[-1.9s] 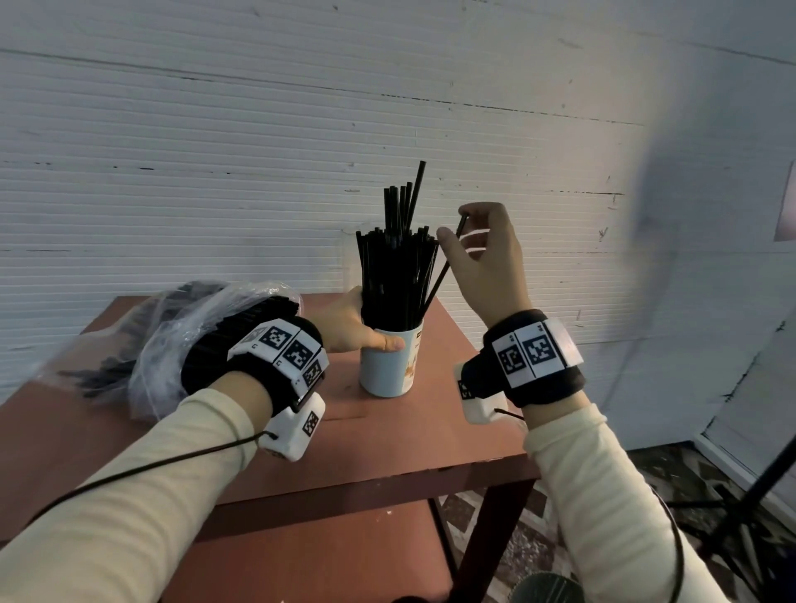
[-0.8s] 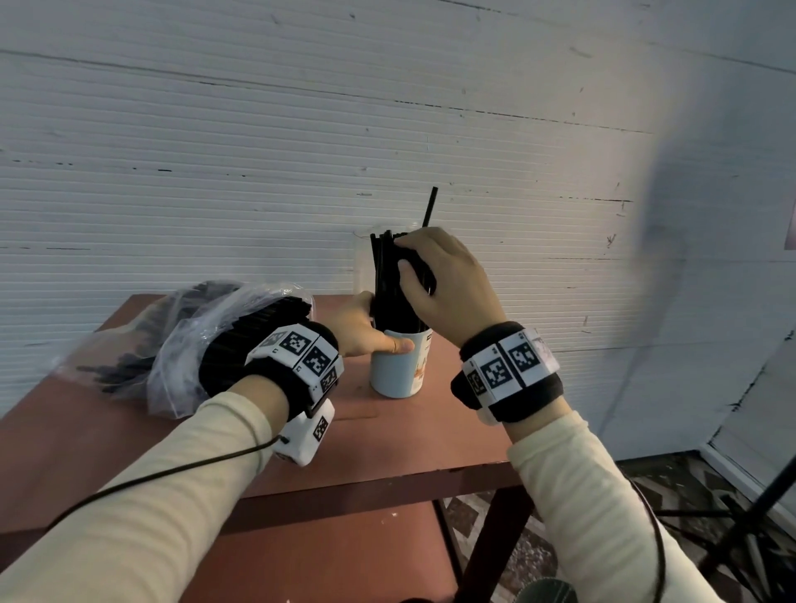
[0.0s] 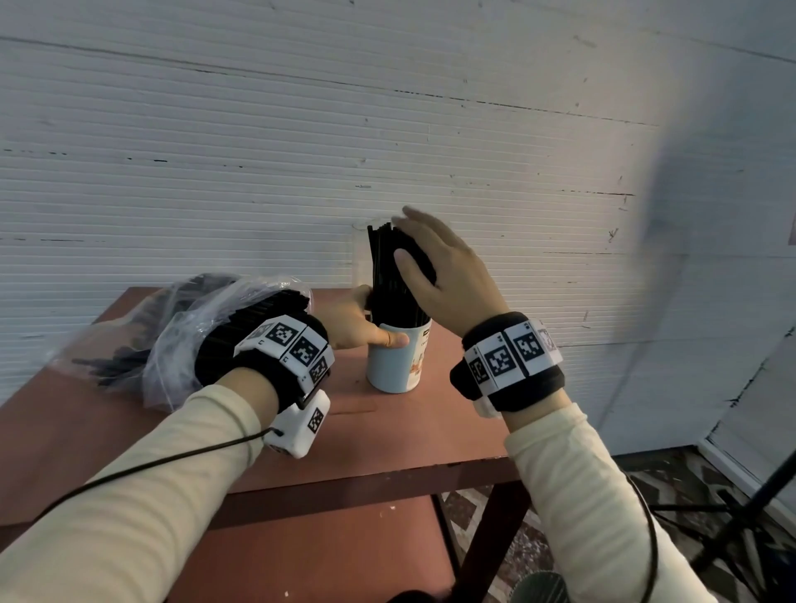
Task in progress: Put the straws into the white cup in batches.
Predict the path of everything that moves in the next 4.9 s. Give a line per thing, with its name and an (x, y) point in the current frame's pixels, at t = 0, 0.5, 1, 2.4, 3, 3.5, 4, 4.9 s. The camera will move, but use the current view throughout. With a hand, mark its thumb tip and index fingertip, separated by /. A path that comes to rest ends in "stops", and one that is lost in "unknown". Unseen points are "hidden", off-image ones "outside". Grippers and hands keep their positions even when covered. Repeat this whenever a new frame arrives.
bunch of black straws: hidden hidden hidden hidden (228, 311) (252, 299) (298, 297) (331, 327)
left hand: (415, 340)/(394, 303) (414, 341)/(392, 301) (406, 341)/(385, 290) (175, 324)/(194, 300) (188, 322)/(199, 295) (201, 325)/(200, 292) (298, 307)/(279, 311) (368, 320)/(366, 319)
right hand: (403, 250)/(399, 217) (384, 243)/(378, 217) (407, 255)/(439, 206) (230, 340)/(201, 334) (219, 319)/(201, 298) (264, 302)/(252, 296) (294, 300)/(280, 288) (312, 261)/(305, 234)

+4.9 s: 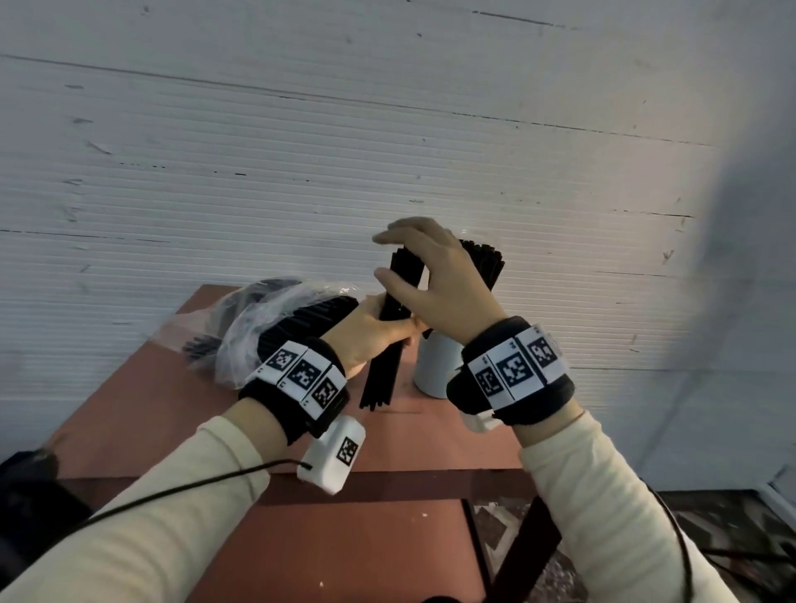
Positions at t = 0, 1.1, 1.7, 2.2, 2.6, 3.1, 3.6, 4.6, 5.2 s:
white cup: (434, 367) (434, 367) (450, 364) (448, 368) (447, 371) stops
bunch of black straws: (392, 329) (488, 273) (516, 244) (508, 249) (503, 248) (496, 249) (501, 252) (494, 250) (501, 258)
left hand: (423, 325)/(423, 324) (478, 359)/(452, 319) (470, 356)/(466, 314) (458, 364)/(470, 323) (472, 344)/(473, 322) (476, 338)/(463, 315) (480, 344)/(456, 296) (479, 337)/(454, 294) (452, 348)/(454, 319)
right hand: (381, 269)/(376, 244) (447, 280)/(461, 290) (486, 238)/(497, 249) (480, 238)/(490, 250) (475, 237)/(486, 250) (468, 241)/(480, 255) (475, 243)/(485, 257) (469, 242)/(486, 260) (480, 245)/(493, 261)

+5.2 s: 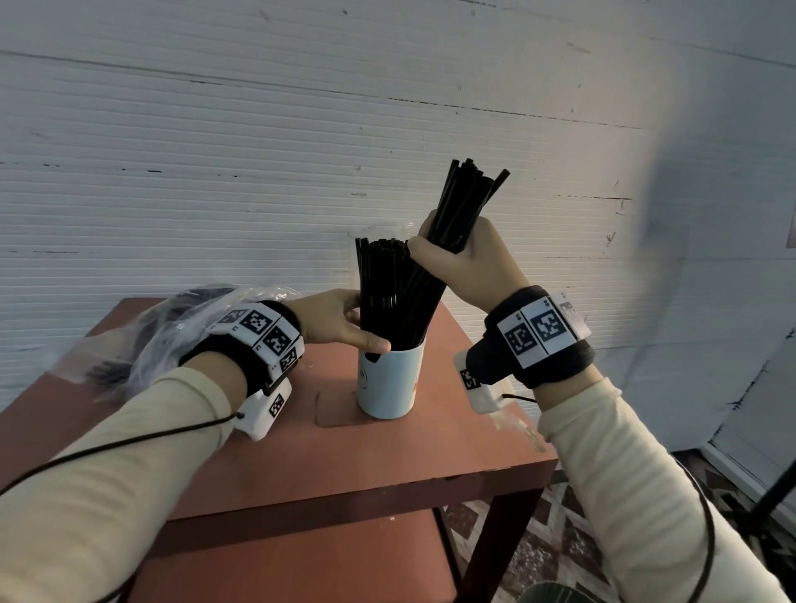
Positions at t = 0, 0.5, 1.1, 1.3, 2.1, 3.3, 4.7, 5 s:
bunch of black straws: (439, 252) (441, 256) (443, 254) (439, 254) (430, 264) (410, 258) (405, 264) (400, 272)
left hand: (395, 352)/(399, 320) (391, 354)/(398, 322) (378, 355)/(400, 325) (387, 355)/(400, 322) (376, 371)/(389, 320) (402, 368)/(388, 305) (401, 367)/(381, 313) (400, 366)/(381, 313)
right hand: (415, 240)/(432, 256) (416, 243)/(435, 260) (417, 243)/(437, 262) (411, 243)/(432, 262) (400, 262)/(426, 285) (385, 266)/(420, 234) (398, 218)/(394, 183) (396, 235)/(390, 211)

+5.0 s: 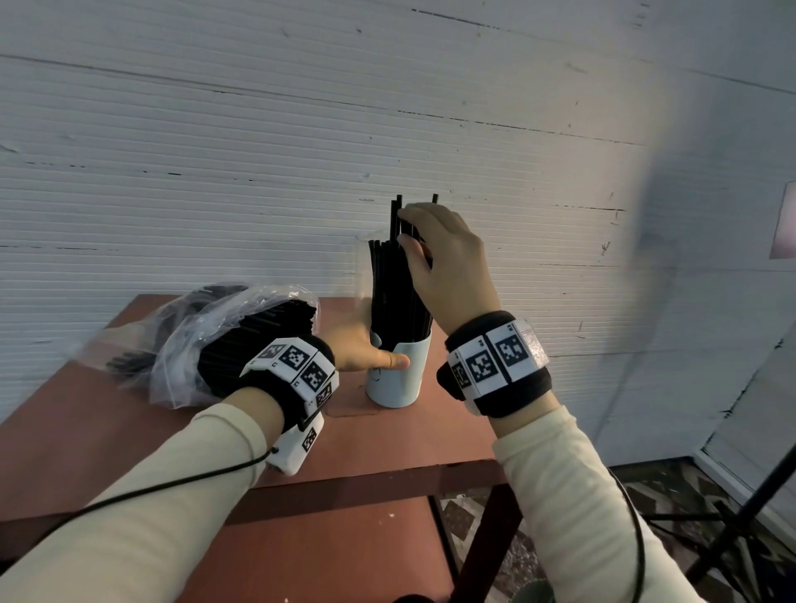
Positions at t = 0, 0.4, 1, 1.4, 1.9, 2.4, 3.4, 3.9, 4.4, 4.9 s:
left hand: (406, 360)/(389, 311) (406, 361)/(389, 314) (405, 359)/(384, 311) (405, 358)/(382, 309) (398, 364)/(389, 315) (398, 359)/(392, 324) (400, 355)/(389, 317) (401, 349)/(383, 318) (391, 357)/(389, 330) (400, 361)/(381, 322)
right hand: (408, 238)/(402, 216) (405, 266)/(399, 247) (425, 261)/(423, 234) (420, 268)/(412, 253) (405, 263)/(407, 247) (409, 258)/(415, 264) (406, 279)/(416, 291) (408, 280)/(415, 290) (401, 316)/(407, 327) (412, 244)/(405, 247)

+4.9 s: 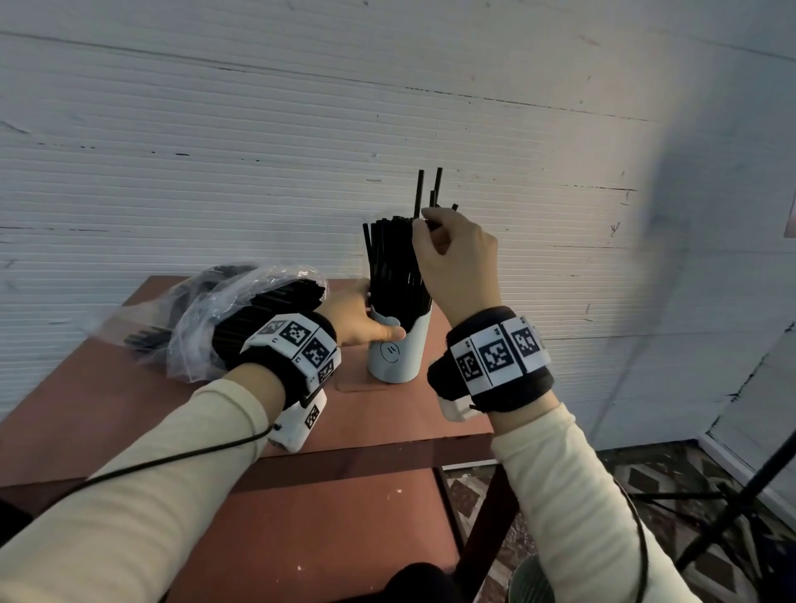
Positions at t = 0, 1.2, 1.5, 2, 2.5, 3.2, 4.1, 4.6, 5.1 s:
white cup: (398, 349) (397, 350) (391, 350) (390, 350) (390, 349) (382, 347) stops
left hand: (409, 336)/(389, 299) (409, 334)/(388, 297) (382, 338)/(389, 297) (375, 338)/(393, 299) (411, 320)/(374, 275) (390, 322)/(371, 277) stops
right hand: (421, 219)/(414, 222) (413, 270)/(410, 272) (460, 220)/(456, 197) (429, 224)/(420, 216) (448, 218)/(444, 199) (416, 254)/(417, 262) (410, 207)/(411, 210) (405, 238)/(402, 237) (391, 243)/(399, 245)

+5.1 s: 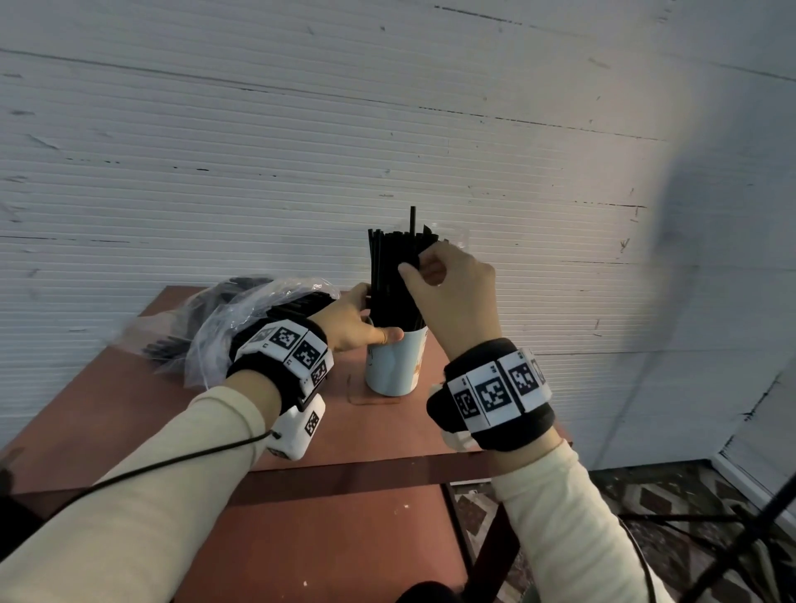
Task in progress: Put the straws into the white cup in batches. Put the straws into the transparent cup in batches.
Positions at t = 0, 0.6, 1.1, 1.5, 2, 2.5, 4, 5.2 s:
white cup: (394, 362) (394, 361) (394, 363) (394, 361) (391, 362) (349, 272) (333, 278) (333, 278)
transparent cup: hidden hidden hidden hidden hidden (319, 251) (388, 260) (390, 320)
left hand: (400, 334)/(382, 293) (400, 333)/(380, 294) (402, 335)/(379, 296) (411, 331)/(387, 295) (302, 254)/(302, 235) (254, 316)/(274, 286) (263, 320)/(281, 296) (253, 351)/(278, 310)
right hand: (407, 260)/(415, 261) (423, 234)/(423, 236) (407, 288)/(410, 290) (407, 285)/(436, 273) (377, 333)/(403, 300) (335, 255)/(370, 233) (371, 255)/(418, 251) (381, 292)/(430, 257)

